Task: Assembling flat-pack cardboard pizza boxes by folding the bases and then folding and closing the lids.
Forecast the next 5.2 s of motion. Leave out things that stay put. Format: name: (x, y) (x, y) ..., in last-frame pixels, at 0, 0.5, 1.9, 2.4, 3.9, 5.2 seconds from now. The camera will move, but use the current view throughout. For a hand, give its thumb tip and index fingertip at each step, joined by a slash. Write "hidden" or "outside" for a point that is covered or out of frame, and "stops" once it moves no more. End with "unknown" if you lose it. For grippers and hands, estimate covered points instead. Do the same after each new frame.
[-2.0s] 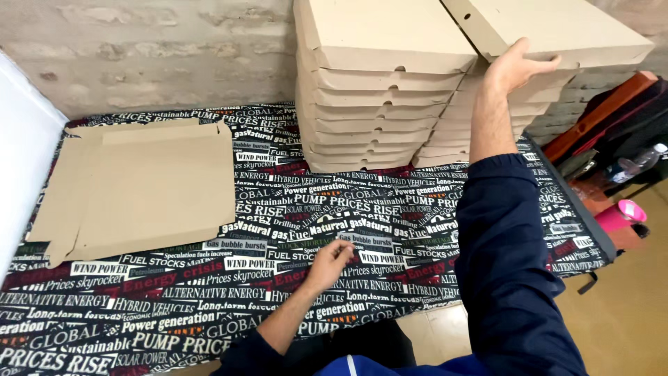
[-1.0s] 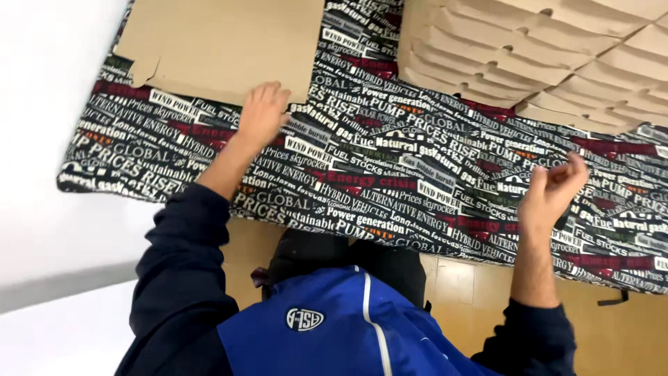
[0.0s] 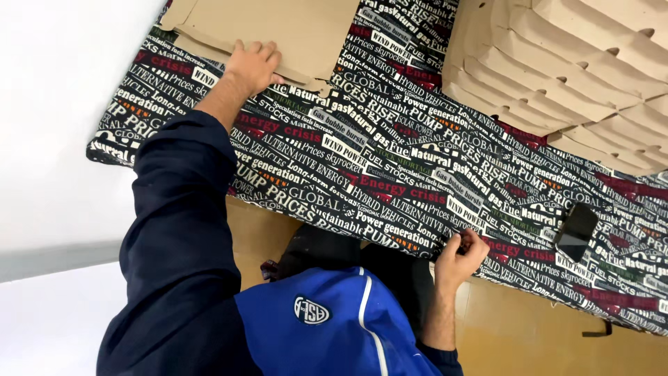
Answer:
foldable cardboard pizza box: (266, 31) (267, 36) (432, 190) (479, 190) (485, 207) (469, 204)
left hand: (284, 78)/(278, 51) (265, 67)/(275, 61) (374, 268)/(384, 261) (385, 226)/(397, 212) (419, 230)/(424, 226) (423, 238)/(425, 239)
right hand: (460, 237)/(467, 229) (458, 235)/(462, 228) (449, 272)/(457, 266) (485, 272)/(493, 254) (410, 254)/(428, 232) (512, 294)/(514, 290)

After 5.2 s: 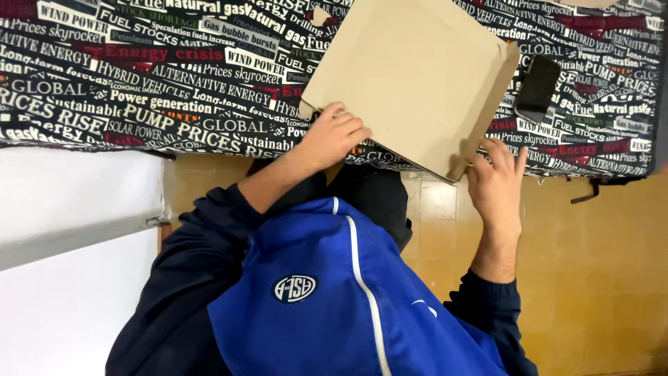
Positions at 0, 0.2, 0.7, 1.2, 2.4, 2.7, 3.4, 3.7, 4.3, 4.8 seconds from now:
foldable cardboard pizza box: (412, 81) (432, 82) (441, 90) (442, 85) (385, 92) (424, 85) stops
left hand: (364, 131)/(368, 132) (401, 140)/(406, 139) (335, 130)/(345, 122) (343, 134)/(344, 131) (337, 146)/(337, 145) (413, 168)/(418, 153) (342, 134)/(339, 130) (352, 133)/(349, 131) (363, 133)/(359, 130) (325, 105)/(327, 90)
right hand: (471, 166)/(472, 161) (468, 163)/(468, 145) (397, 155)/(386, 148) (383, 141)/(387, 144) (447, 170)/(444, 168) (422, 162)/(421, 145) (396, 156)/(415, 129) (382, 140)/(385, 137) (380, 125)/(380, 130) (361, 165)/(382, 135)

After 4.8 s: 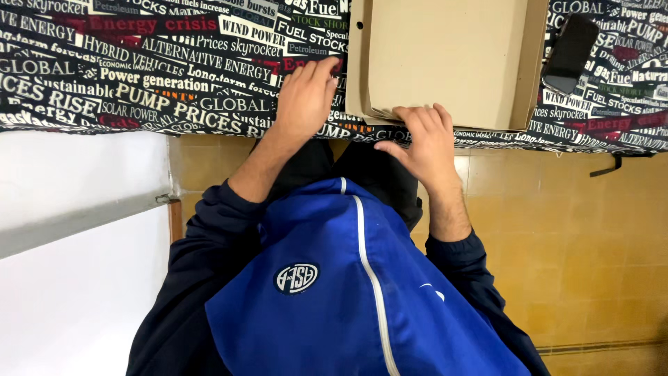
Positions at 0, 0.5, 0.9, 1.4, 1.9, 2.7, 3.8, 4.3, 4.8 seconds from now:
foldable cardboard pizza box: (444, 57) (451, 67) (495, 89) (453, 62) (468, 52) (472, 59) (481, 48) (487, 40) (519, 42)
left hand: (333, 78)/(335, 61) (351, 63)/(368, 52) (430, 138)/(428, 122) (399, 137)/(399, 127) (363, 98)/(365, 93) (379, 96)/(376, 95) (391, 102)/(399, 86) (389, 103)/(393, 87) (417, 149)/(404, 92)
right hand: (373, 145)/(396, 111) (406, 154)/(401, 152) (437, 159)/(449, 133) (428, 132)/(424, 127) (430, 113)/(428, 111) (403, 100)/(406, 105) (406, 90)/(395, 72) (429, 82)/(423, 70) unknown

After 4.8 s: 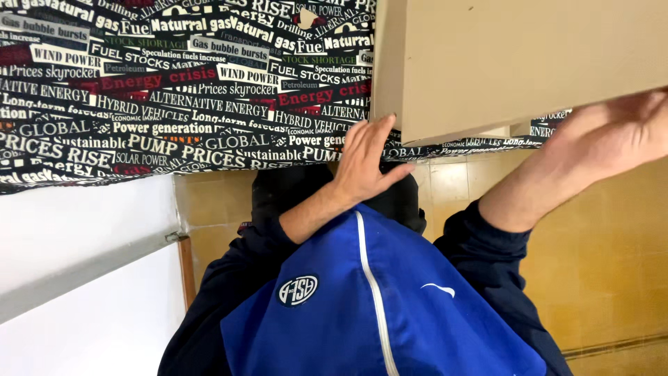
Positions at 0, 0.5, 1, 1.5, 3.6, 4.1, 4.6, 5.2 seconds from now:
foldable cardboard pizza box: (491, 63) (484, 72) (467, 59) (463, 57) hidden hidden hidden hidden
left hand: (412, 166)/(393, 116) (412, 147)/(402, 111) (395, 111)/(390, 88) (398, 122)/(392, 96) (318, 111)/(320, 105) stops

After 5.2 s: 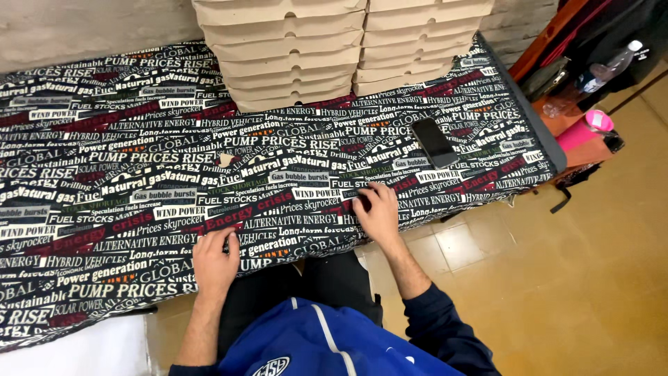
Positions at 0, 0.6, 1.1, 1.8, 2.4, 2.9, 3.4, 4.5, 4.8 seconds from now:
small stack of pizza boxes: (428, 19) (428, 19) (428, 19) (428, 19) outside (447, 3) outside stops
right hand: (355, 198)/(361, 189) (418, 35)/outside (426, 22)/(426, 17) (418, 27)/(414, 26) (416, 27)/(415, 26) (429, 40)/(428, 37) (425, 34)/(425, 34) (439, 14)/(432, 15) (428, 19)/(426, 20)

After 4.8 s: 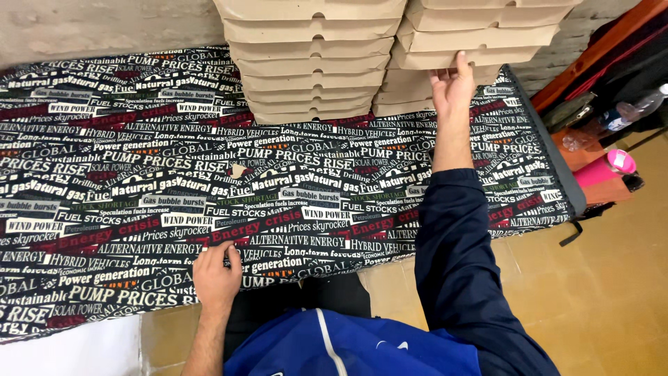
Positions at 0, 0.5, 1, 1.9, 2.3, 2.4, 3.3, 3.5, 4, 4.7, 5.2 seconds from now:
small stack of pizza boxes: (485, 29) (478, 23) (480, 37) (499, 49) (524, 66) (528, 74) (459, 201) (397, 195) (232, 203) (137, 202) (135, 198)
left hand: (230, 249)/(231, 243) (230, 247)/(231, 243) (230, 248)/(231, 243) (231, 249)/(231, 244) (232, 249)/(233, 247) (234, 249)/(237, 247) (349, 207)/(347, 200) (294, 222)/(298, 215) (150, 264)/(158, 253) (51, 262)/(71, 247) (85, 270)/(90, 258)
right hand: (462, 51)/(459, 50) (457, 39)/(458, 43) (461, 49)/(460, 48) (477, 59)/(476, 52) (500, 94)/(505, 85) (504, 106)/(510, 96) (445, 284)/(443, 262) (392, 289)/(394, 270) (274, 291)/(279, 276) (269, 270)/(283, 243) (245, 262)/(262, 226)

